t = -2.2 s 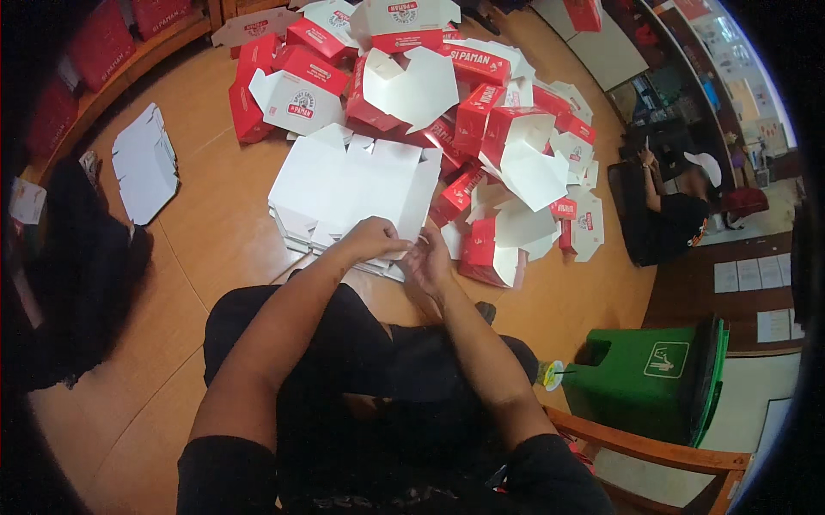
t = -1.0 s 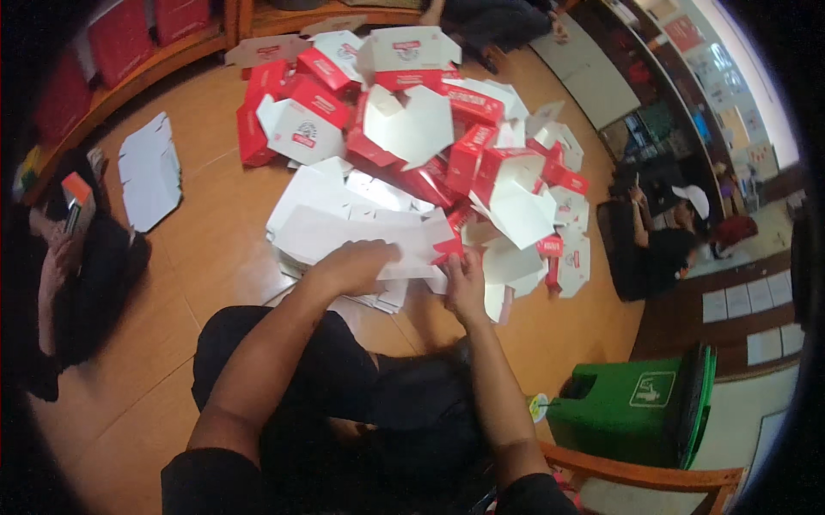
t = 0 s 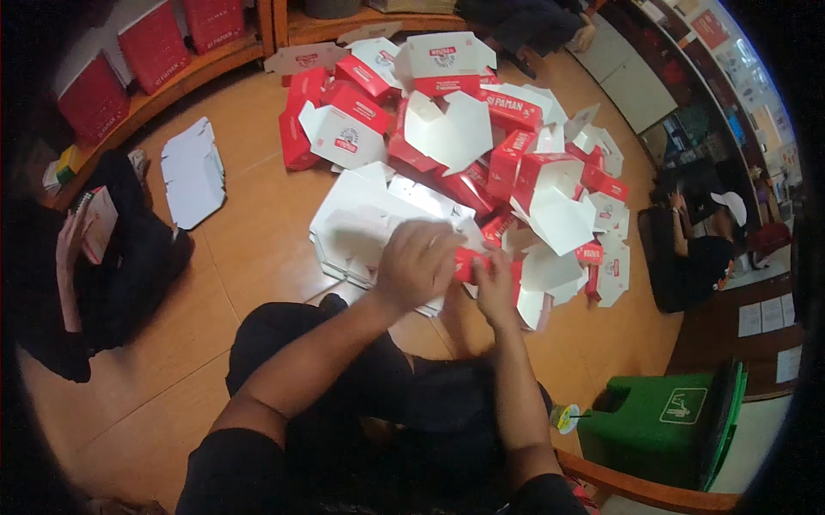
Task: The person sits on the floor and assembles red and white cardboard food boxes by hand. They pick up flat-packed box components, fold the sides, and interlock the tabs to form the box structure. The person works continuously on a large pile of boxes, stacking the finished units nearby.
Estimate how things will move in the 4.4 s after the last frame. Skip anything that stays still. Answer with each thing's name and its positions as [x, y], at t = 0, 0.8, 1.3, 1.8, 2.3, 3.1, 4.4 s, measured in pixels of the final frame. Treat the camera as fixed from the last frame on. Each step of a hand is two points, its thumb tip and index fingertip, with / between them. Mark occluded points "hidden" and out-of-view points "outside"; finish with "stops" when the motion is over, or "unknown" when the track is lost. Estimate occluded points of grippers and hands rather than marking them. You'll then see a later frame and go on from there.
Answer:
red and white cardboard food box: [432, 251] [438, 238] [454, 225] [469, 224] [456, 244] [457, 263] [448, 254]
left hand: [451, 243]/[457, 227] [451, 249]/[438, 231] [398, 194]/[409, 208] [383, 186]/[418, 205] [424, 221]/[419, 190] [443, 267]/[434, 246] [438, 278]/[416, 283]
right hand: [471, 264]/[475, 258] [475, 267]/[474, 270] [523, 256]/[547, 236] [530, 260]/[545, 244] [484, 276]/[483, 270] [463, 280]/[467, 289] [457, 264]/[459, 257]

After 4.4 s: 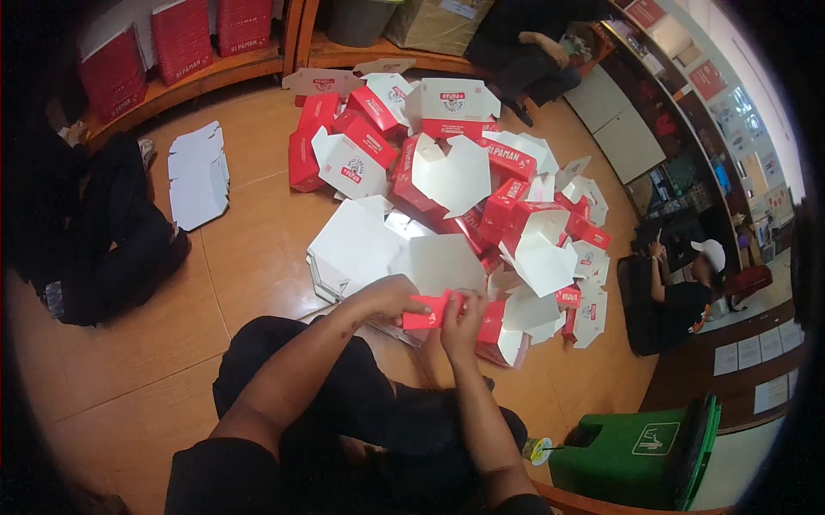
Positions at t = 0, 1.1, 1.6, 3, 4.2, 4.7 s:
red and white cardboard food box: [441, 290] [445, 285] [465, 273] [473, 296] [516, 131] [516, 131]
red and white cardboard food box: [366, 251] [366, 251] [366, 251] [366, 251] [385, 259] [391, 261]
left hand: [430, 311]/[409, 314] [436, 306]/[419, 305] [440, 280]/[431, 262] [388, 220]/[393, 218] [411, 328]/[395, 303] [432, 321]/[418, 316]
right hand: [448, 300]/[450, 294] [456, 299]/[464, 293] [482, 300]/[481, 300] [509, 317]/[503, 303] [428, 313]/[431, 310] [435, 310]/[437, 303]

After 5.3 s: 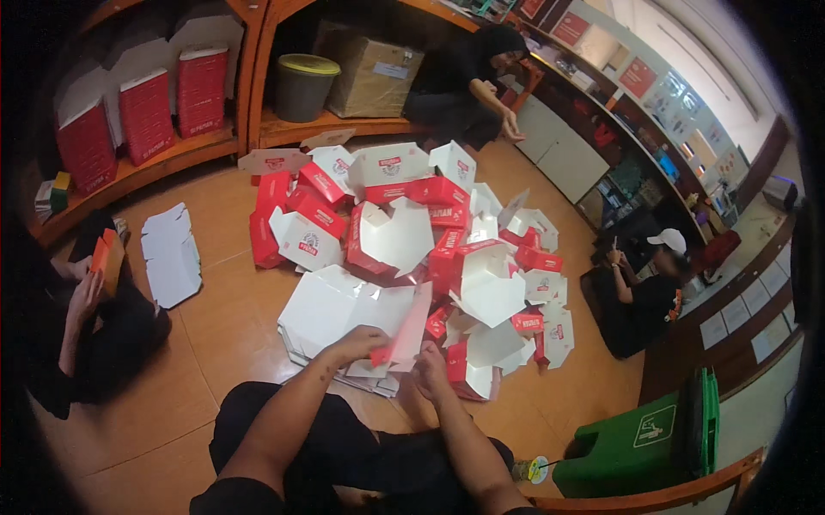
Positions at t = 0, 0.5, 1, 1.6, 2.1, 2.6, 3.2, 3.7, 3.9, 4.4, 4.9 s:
red and white cardboard food box: [367, 319] [374, 322] [374, 331] [383, 337] [381, 342] [375, 345] [404, 310] [404, 328] [409, 332] [412, 336] [480, 280]
left hand: [393, 344]/[392, 347] [400, 354]/[399, 351] [378, 338]/[372, 346] [382, 350]/[376, 353] [384, 348]/[377, 352] [385, 346]/[379, 352] [379, 327]/[378, 302] [392, 336]/[388, 319] [394, 342]/[387, 322] [400, 347]/[396, 333] [348, 310]/[332, 293]
right hand: [418, 356]/[422, 354] [397, 356]/[404, 342] [430, 337]/[426, 333] [404, 352]/[406, 348] [405, 349]/[408, 346] [398, 354]/[405, 344] [426, 339]/[422, 341] [421, 348]/[421, 346] [420, 352]/[421, 352] [420, 352]/[420, 351] [507, 326]/[499, 327]

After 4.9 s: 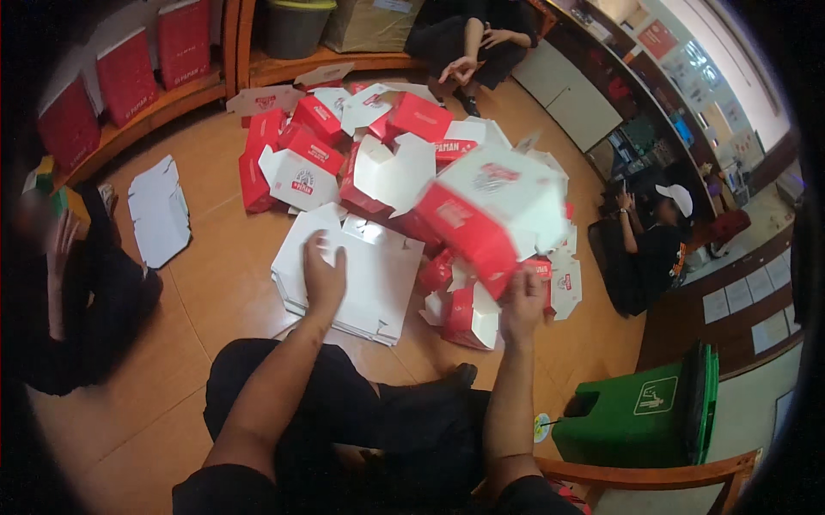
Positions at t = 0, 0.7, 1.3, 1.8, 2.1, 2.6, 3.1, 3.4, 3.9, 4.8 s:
red and white cardboard food box: [490, 219] [322, 229] [298, 193] [278, 177] [243, 169] [244, 162] [258, 164] [263, 164] [320, 198] [386, 301]
bunch of flat box blanks: [355, 277] [355, 277] [358, 281] [359, 269] [397, 279] [530, 128] [530, 108] [540, 109] [526, 67] [526, 67]
left hand: [341, 253]/[323, 236] [286, 224]/[292, 225] [256, 221]/[261, 204] [238, 213]/[240, 202] [207, 214]/[205, 201] [212, 210]/[212, 196] [219, 216]/[212, 201] [220, 217]/[207, 199] [256, 225]/[259, 208] [375, 280]/[376, 276]
right hand: [515, 272]/[506, 273] [362, 299]/[350, 290] [386, 318]/[413, 307] [395, 309]/[406, 298] [434, 341]/[448, 322] [544, 183]/[543, 180] [539, 133]/[543, 137] [548, 142]/[548, 146] [460, 201]/[472, 177] [417, 306]/[419, 296]

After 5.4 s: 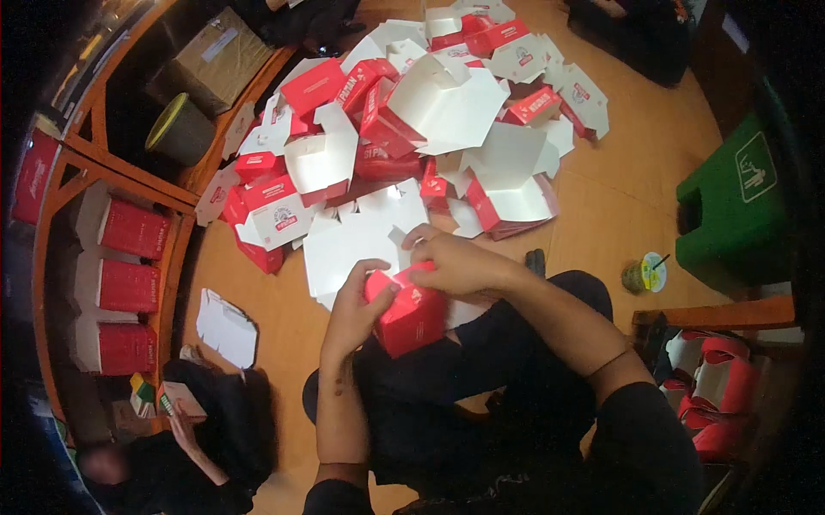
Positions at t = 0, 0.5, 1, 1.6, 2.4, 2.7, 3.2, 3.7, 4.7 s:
red and white cardboard food box: [406, 309] [403, 297] [392, 319] [391, 349] [376, 271] [377, 272] [365, 172] [387, 41] [387, 41]
left hand: [394, 283]/[390, 275] [387, 305]/[392, 316] [362, 329]/[373, 340] [366, 339]/[369, 363] [320, 272]/[329, 255] [327, 276]/[340, 260] [290, 282]/[307, 252] [341, 268]/[347, 262] [403, 270]/[398, 283]
right hand: [413, 280]/[421, 275] [404, 258]/[396, 245] [389, 284]/[391, 268] [386, 343]/[387, 327] [409, 224]/[403, 218] [408, 236]/[394, 238] [440, 174]/[422, 180] [421, 283]/[411, 253] [397, 252]/[395, 255]

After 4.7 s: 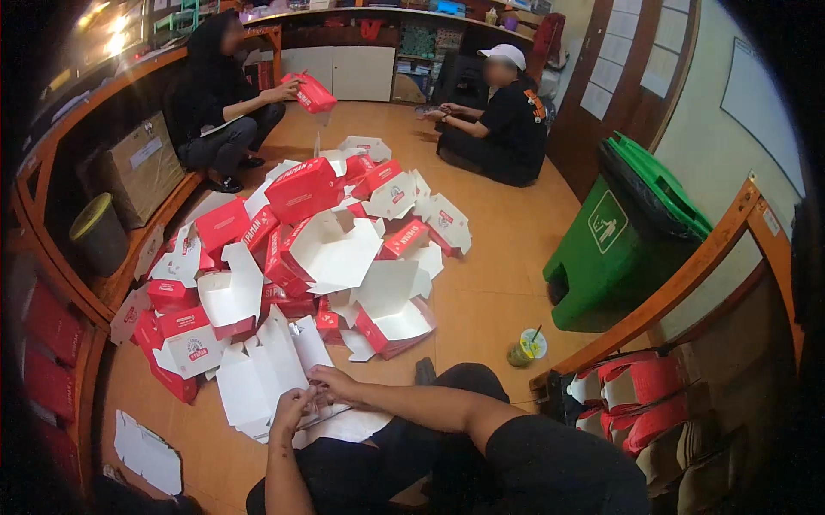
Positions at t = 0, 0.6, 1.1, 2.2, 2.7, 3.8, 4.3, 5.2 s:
red and white cardboard food box: [271, 373] [281, 372] [284, 373] [298, 381] [275, 365] [303, 376] [273, 348] [300, 380]
left hand: [317, 391]/[313, 403] [288, 383]/[289, 393] [312, 401]/[308, 387] [311, 395]/[315, 399] [273, 382]/[257, 368] [305, 390]/[297, 391] [213, 394]/[224, 384] [283, 393]/[281, 390]
right hand: [309, 375]/[307, 379] [324, 369]/[320, 345] [323, 366]/[322, 360] [321, 382]/[322, 374] [316, 360]/[319, 357] [317, 382]/[320, 377] [324, 336]/[325, 313] [319, 377]/[323, 374]

